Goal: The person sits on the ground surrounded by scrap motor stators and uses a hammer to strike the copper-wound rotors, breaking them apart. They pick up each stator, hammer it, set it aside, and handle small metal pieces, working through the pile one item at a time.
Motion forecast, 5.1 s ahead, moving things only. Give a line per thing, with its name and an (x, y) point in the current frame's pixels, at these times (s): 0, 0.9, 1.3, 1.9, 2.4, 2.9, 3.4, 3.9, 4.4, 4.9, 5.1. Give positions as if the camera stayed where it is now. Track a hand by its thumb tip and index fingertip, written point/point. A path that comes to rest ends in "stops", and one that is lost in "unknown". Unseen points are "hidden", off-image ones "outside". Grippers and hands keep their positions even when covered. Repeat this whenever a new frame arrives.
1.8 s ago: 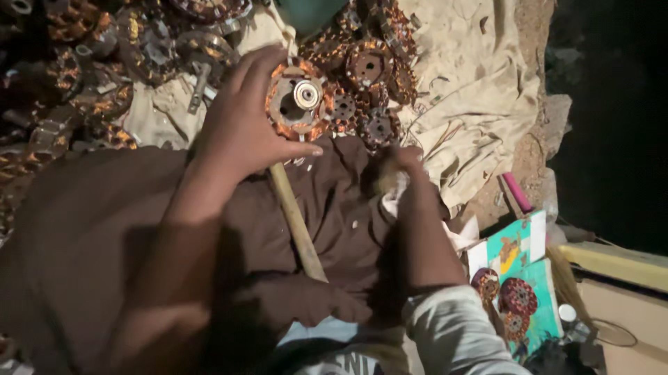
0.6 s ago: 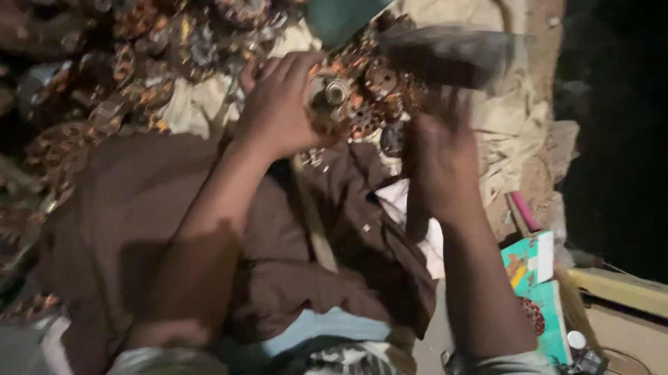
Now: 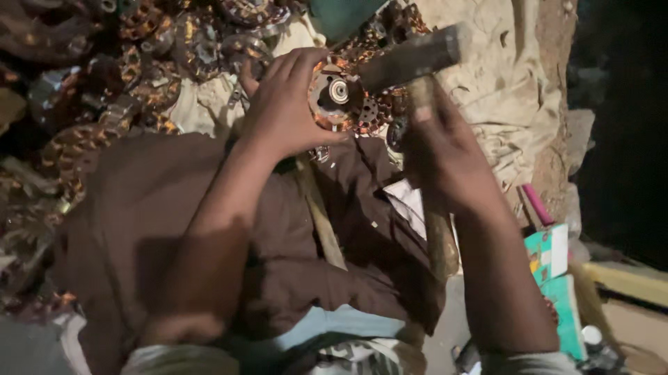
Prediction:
copper-wound stator with rusty core: (334, 96) (335, 103) (336, 101) (335, 102) (333, 99) (337, 96) (320, 81) (242, 42) (224, 36) (193, 70) (192, 76)
small hammer with short dark handle: (423, 115) (387, 131) (464, 119) (424, 122) (390, 161) (359, 173) (356, 163) (352, 162) (349, 162) (373, 195) (373, 195)
steel shaft with bearing: (339, 92) (339, 94) (340, 96) (337, 97) (337, 94) (339, 97) (313, 75) (232, 32) (251, 70) (154, 82) (156, 94)
left hand: (347, 139)/(326, 49) (346, 142)/(323, 54) (345, 140)/(325, 58) (350, 141)/(325, 60) (335, 123)/(319, 58) (345, 143)/(352, 72) (338, 114)/(309, 47) (275, 71)/(217, 6) (186, 34)/outside (149, 49)/(220, 40) (160, 48)/(228, 56)
right hand: (431, 114)/(446, 85) (407, 129)/(423, 88) (439, 147)/(455, 126) (428, 128)/(448, 90) (391, 173)/(404, 137) (346, 159)/(347, 138) (332, 159)/(344, 133) (331, 159)/(343, 134) (332, 156)/(342, 133) (235, 150)/(246, 141) (230, 155)/(232, 134)

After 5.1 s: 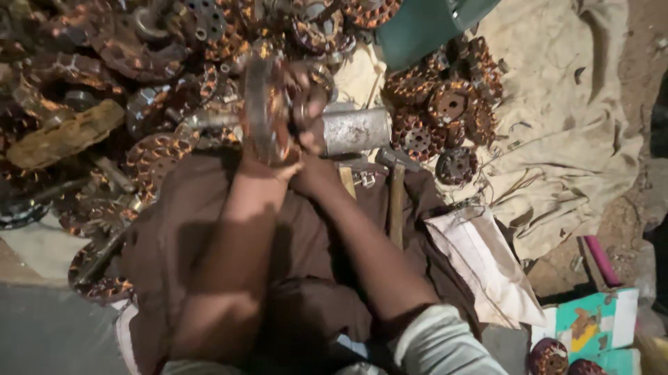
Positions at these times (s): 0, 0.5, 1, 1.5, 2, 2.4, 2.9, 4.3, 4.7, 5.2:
copper-wound stator with rusty core: (266, 104) (354, 145) (366, 131) (379, 131) (384, 130) (385, 132) (384, 127) (390, 219) (331, 206) (314, 190)
large hammer with long pale handle: (347, 182) (347, 182) (347, 182) (365, 238) (518, 307) (502, 258) (515, 267) (467, 336) (446, 293) (385, 227)
steel shaft with bearing: (232, 119) (317, 147) (370, 124) (386, 115) hidden hidden hidden hidden hidden hidden
left hand: (242, 77)/(302, 88) (338, 96)/(347, 108) (365, 99)/(349, 87) (380, 92)/(356, 97) (371, 90)/(357, 108) (367, 89)/(355, 107) (365, 86)/(357, 103) (367, 208)/(351, 219) (327, 191)/(316, 191) (280, 216)/(252, 198)
right hand: (283, 173)/(289, 152) (380, 185)/(396, 148) (356, 154)/(361, 135) (340, 203)/(371, 168) (514, 260)/(514, 224) (490, 199)/(498, 166) (499, 210)/(509, 164) (450, 320)/(445, 284) (437, 263)/(432, 243) (364, 231)/(355, 216)

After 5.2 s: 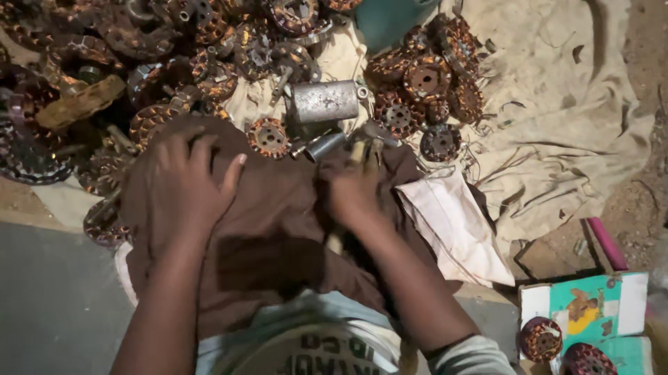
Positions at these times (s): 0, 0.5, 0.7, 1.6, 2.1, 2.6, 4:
copper-wound stator with rusty core: (269, 138) (262, 138) (288, 146) (433, 144) stops
large hammer with long pale handle: (350, 182) (331, 186) stops
left hand: (239, 158)/(214, 141) (236, 156)/(216, 144) (236, 155)/(214, 146) (238, 154)/(210, 148) (242, 156)/(214, 145) (240, 152)/(213, 141) (278, 96)/(267, 65)
right hand: (331, 186)/(324, 174) (252, 145)/(245, 128) (256, 143)/(258, 131) (306, 158)/(300, 151) (291, 158)/(288, 154) (338, 159)/(344, 131) (308, 154)/(300, 150)

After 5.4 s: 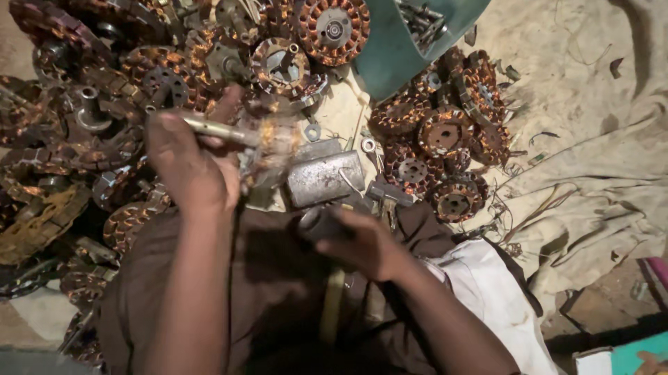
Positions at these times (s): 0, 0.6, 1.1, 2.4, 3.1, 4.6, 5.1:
large hammer with long pale handle: (336, 281) (336, 281) (336, 281) (336, 281) (336, 281) hidden outside
copper-wound stator with silver core and shaft: (267, 144) (314, 204) (287, 187) (337, 185) (344, 180) (354, 182) (353, 175)
short dark metal pipe: (322, 224) (342, 228) (327, 250) hidden hidden hidden hidden
left hand: (181, 122)/(208, 124) (245, 140)/(274, 144) (242, 132)/(269, 143) (339, 242)/(344, 149) (356, 224)/(340, 138) (362, 221)/(338, 135) (347, 202)/(339, 134)
right hand: (318, 249)/(315, 227) (317, 247)/(315, 217) (328, 228)/(311, 229) (329, 216)/(336, 177) (378, 192)/(390, 160) unknown

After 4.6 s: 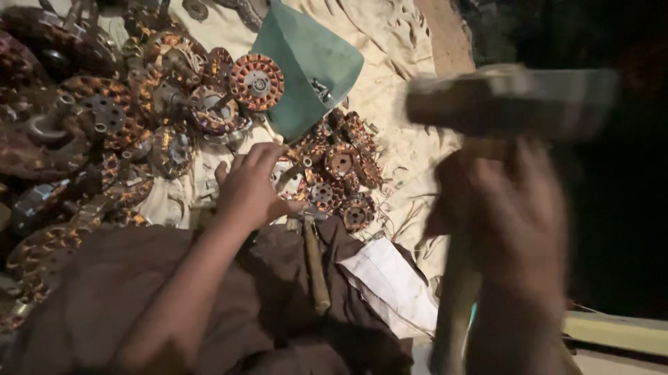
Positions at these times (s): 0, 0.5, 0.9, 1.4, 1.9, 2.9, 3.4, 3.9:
large hammer with long pale handle: hidden (448, 208) (401, 209) (392, 226) (369, 229) (463, 219) outside outside
left hand: (302, 207)/(280, 146) (288, 198)/(281, 146) (293, 203)/(286, 150) (294, 201)/(293, 149) (296, 208)/(290, 152) (302, 206)/(283, 153) (298, 214)/(281, 152) (303, 217)/(289, 155)
right hand: (472, 168)/(466, 123) (477, 191)/(471, 184) (402, 177)/(401, 157) (384, 184)/(381, 156) (352, 184)/(357, 153) (402, 176)/(393, 177) (534, 178)/(507, 180) (589, 201)/(587, 164)

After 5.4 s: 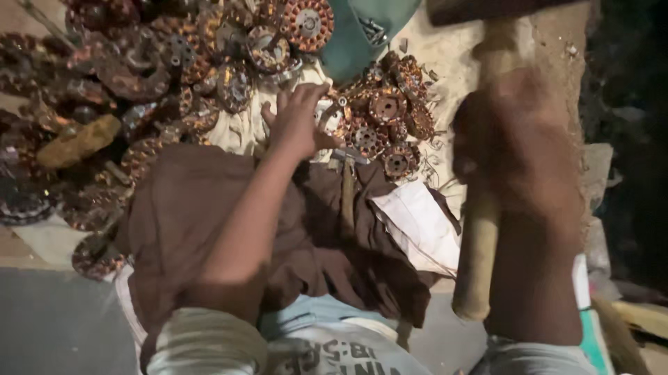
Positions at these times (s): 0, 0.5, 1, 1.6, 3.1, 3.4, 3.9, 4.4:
large hammer with long pale handle: (493, 120) (438, 131) (417, 159) (420, 146) (437, 133) (457, 132) (431, 146) (417, 153)
left hand: (336, 145)/(324, 88) (340, 149)/(324, 89) (338, 140)/(326, 80) (326, 140)/(326, 78) (330, 136)/(325, 77) (341, 142)/(325, 80) (333, 137)/(316, 77) (328, 133)/(318, 79)
right hand: (490, 104)/(494, 78) (426, 131)/(430, 100) (405, 143)/(398, 121) (414, 140)/(410, 114) (420, 136)/(436, 99) (454, 140)/(452, 109) (411, 141)/(416, 103) (400, 140)/(405, 117)

